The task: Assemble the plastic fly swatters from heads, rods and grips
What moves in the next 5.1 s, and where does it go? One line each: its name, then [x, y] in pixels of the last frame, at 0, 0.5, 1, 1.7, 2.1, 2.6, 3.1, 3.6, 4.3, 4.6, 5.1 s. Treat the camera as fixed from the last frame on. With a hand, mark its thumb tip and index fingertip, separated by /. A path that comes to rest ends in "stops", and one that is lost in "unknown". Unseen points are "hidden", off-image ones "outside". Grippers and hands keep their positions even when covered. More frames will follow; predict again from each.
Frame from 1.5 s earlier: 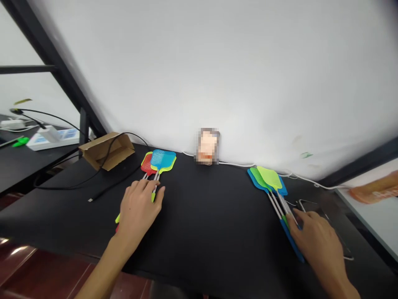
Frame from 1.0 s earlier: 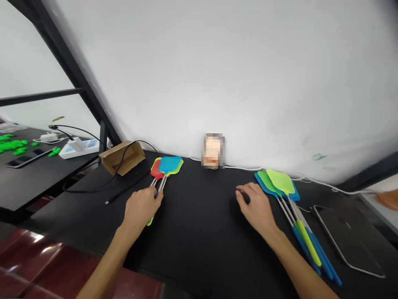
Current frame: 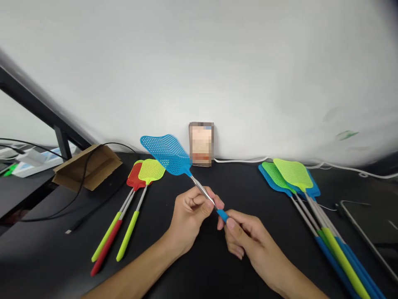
blue swatter head: [167, 154] [166, 132] [268, 183] [258, 192] [251, 188] [249, 185] [315, 168] [245, 188] [226, 203] stops
telescopic metal rod: [204, 192] [195, 196] [231, 225] [208, 253] [210, 244] [207, 237] [217, 274] [201, 228] [204, 228] [208, 228] [206, 220]
blue swatter grip: [224, 217] [245, 196] [240, 197] [240, 197] [240, 197] [240, 197] [240, 197] [245, 197] [252, 197] [250, 201] [249, 197]
left hand: [212, 197]/[211, 196] [196, 189]/[195, 177] [233, 225]/[239, 220] [236, 228]/[233, 241] [232, 220]/[236, 234] [227, 215]/[231, 227] [247, 254]/[248, 278] [214, 203]/[211, 208] [210, 201]/[199, 215] [211, 212]/[202, 220] [210, 204]/[199, 214]
right hand: [226, 219]/[219, 233] [244, 198]/[241, 192] [257, 202]/[246, 204] [251, 214]/[244, 219] [250, 201]/[237, 219] [250, 213]/[243, 224] [290, 187]/[290, 194] [257, 193]/[263, 207] [253, 199]/[254, 188] [252, 204]/[256, 204] [252, 198]/[256, 200]

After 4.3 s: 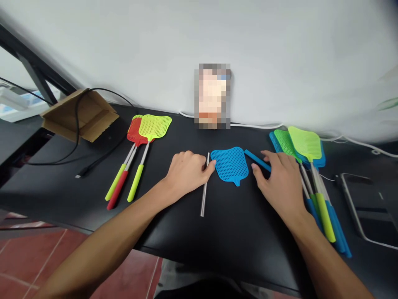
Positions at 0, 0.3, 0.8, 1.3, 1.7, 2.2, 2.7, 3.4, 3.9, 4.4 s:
telescopic metal rod: [205, 184] [209, 185] [208, 178] [208, 180] [206, 182] [206, 175] [195, 142] [200, 146] stops
blue swatter grip: [258, 161] [255, 164] [254, 162] [253, 156] [254, 156] [254, 153] [264, 161] [249, 178] stops
left hand: [213, 162]/[200, 174] [213, 171]/[203, 178] [213, 165]/[201, 173] [210, 168]/[199, 174] [206, 167]/[198, 175] [209, 163]/[200, 175] [187, 130]/[193, 139] [193, 134]/[195, 142] [196, 135]/[198, 142] [196, 135]/[204, 146]
right hand: [256, 164]/[260, 154] [254, 168]/[257, 168] [254, 163]/[258, 166] [251, 158]/[255, 156] [250, 157]/[254, 152] [254, 157]/[256, 155] [260, 166]/[262, 157] [244, 178]/[244, 171] [244, 179]/[245, 172] [243, 179]/[248, 172]

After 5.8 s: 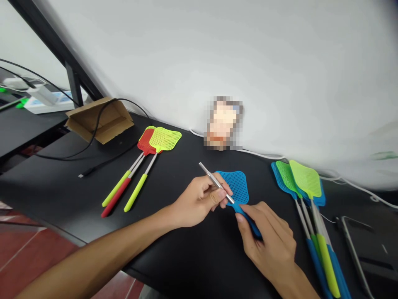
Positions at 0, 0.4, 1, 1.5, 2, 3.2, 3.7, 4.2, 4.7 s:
blue swatter head: [233, 188] [233, 188] [233, 188] [233, 188] [233, 188] [233, 188] [233, 188] [230, 192] [311, 170]
telescopic metal rod: [216, 183] [218, 186] [217, 167] [225, 177] [256, 199] [272, 202] [220, 177] [214, 171] [232, 194]
blue swatter grip: [248, 219] [235, 214] [193, 214] [187, 225] [192, 240] hidden [192, 228] [190, 227] [197, 232]
left hand: [230, 191]/[230, 197] [231, 194]/[230, 199] [217, 169]/[219, 186] [222, 174]/[226, 188] [241, 206]/[229, 221] [243, 213]/[229, 227] [224, 180]/[227, 191] [216, 170]/[223, 179] [232, 194]/[241, 192]
right hand: [240, 215]/[239, 211] [238, 220]/[235, 214] [239, 187]/[249, 181] [225, 186]/[238, 173] [294, 180]/[283, 187] [321, 188]/[305, 192] [250, 183]/[240, 187] [221, 192]/[232, 191] [283, 178]/[274, 187]

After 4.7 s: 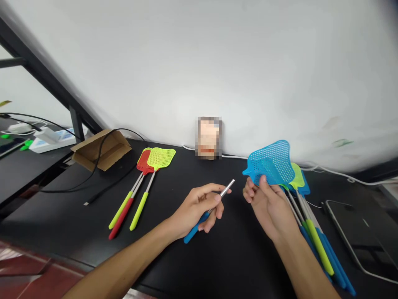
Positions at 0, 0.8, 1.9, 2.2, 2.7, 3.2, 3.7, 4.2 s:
blue swatter head: [271, 164] [262, 166] [246, 156] [202, 152] [287, 165] [285, 169] stops
telescopic metal rod: [222, 194] [226, 199] [214, 190] [214, 198] [313, 200] [309, 201] [305, 202] [305, 202]
blue swatter grip: [195, 228] [195, 228] [214, 220] [219, 217] [272, 231] [331, 245] stops
lime green swatter head: [160, 158] [160, 158] [160, 158] [160, 158] [160, 158] [160, 158] [159, 156] [177, 148]
telescopic metal rod: [150, 181] [150, 181] [150, 181] [150, 181] [150, 181] [150, 181] [149, 181] [201, 178]
lime green swatter grip: [139, 210] [139, 210] [139, 210] [139, 210] [139, 210] [166, 204] [191, 198] [216, 192]
left hand: [223, 195]/[231, 193] [227, 201]/[233, 201] [212, 194]/[219, 192] [216, 200]/[221, 200] [230, 218]/[236, 219] [161, 187]/[162, 185] [148, 188]/[146, 195] [212, 183]/[207, 180]
right hand: [261, 174]/[257, 183] [254, 182]/[253, 192] [213, 205]/[212, 194] [215, 219]/[214, 200] [323, 218]/[321, 217] [275, 189]/[274, 183] [216, 193]/[211, 190] [219, 194]/[211, 187]

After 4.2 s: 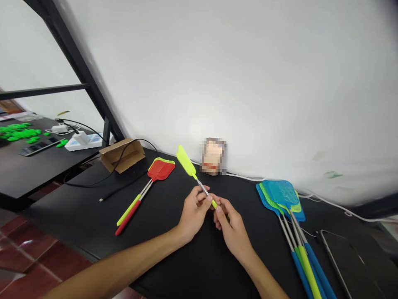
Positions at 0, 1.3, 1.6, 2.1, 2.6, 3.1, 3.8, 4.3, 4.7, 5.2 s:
lime green swatter head: [186, 161] [149, 149] [192, 152] [229, 184] [226, 187] [251, 217] [233, 195] [253, 195] [219, 220] [221, 219]
telescopic metal rod: [203, 189] [179, 173] [189, 197] [197, 227] [198, 232] [203, 249] [197, 238] [201, 235] [191, 213] [190, 212]
lime green swatter grip: [215, 204] [222, 204] [234, 204] hidden hidden hidden hidden [227, 202] [227, 202] [238, 196]
left hand: [212, 195]/[208, 192] [179, 166]/[179, 168] [192, 178]/[197, 175] [214, 202]/[215, 212] [215, 208]/[211, 217] [224, 233]/[217, 245] [220, 215]/[216, 228] [219, 212]/[218, 223] [202, 193]/[201, 196] [202, 203]/[193, 206]
right hand: [217, 205]/[211, 200] [226, 209]/[221, 205] [235, 205]/[234, 205] [235, 204]/[228, 201] [234, 201]/[229, 212] [221, 207]/[222, 217] [236, 201]/[231, 194] [259, 193]/[262, 190] [226, 213]/[236, 219] [241, 205]/[243, 199]

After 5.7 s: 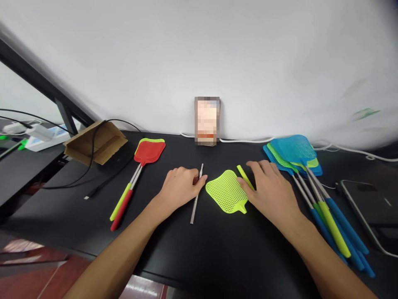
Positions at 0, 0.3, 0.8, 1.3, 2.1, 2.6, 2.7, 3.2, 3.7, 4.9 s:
lime green swatter head: [227, 192] [226, 187] [224, 184] stops
telescopic metal rod: [197, 194] [196, 193] [199, 194] [201, 194] [198, 172] [187, 158] [188, 159] [192, 161] [192, 161] [198, 170]
lime green swatter grip: [245, 177] [243, 175] [239, 173] [240, 175] [247, 177] [219, 170] [215, 171] [213, 178] [220, 177] [213, 180]
left hand: [204, 177]/[194, 186] [203, 178]/[194, 187] [205, 177]/[194, 190] [206, 181]/[194, 192] [199, 164]/[197, 175] [179, 150]/[183, 152] [181, 152]/[185, 153] [187, 155]/[188, 156] [188, 156]/[189, 158] [211, 175]/[211, 175]
right hand: [241, 179]/[244, 170] [227, 192]/[224, 178] [244, 171]/[248, 166] [244, 176]/[251, 178] [253, 175]/[255, 176] [235, 185]/[233, 179] [234, 188]/[232, 181] [232, 191]/[230, 184] [234, 188]/[233, 180] [231, 190]/[229, 184]

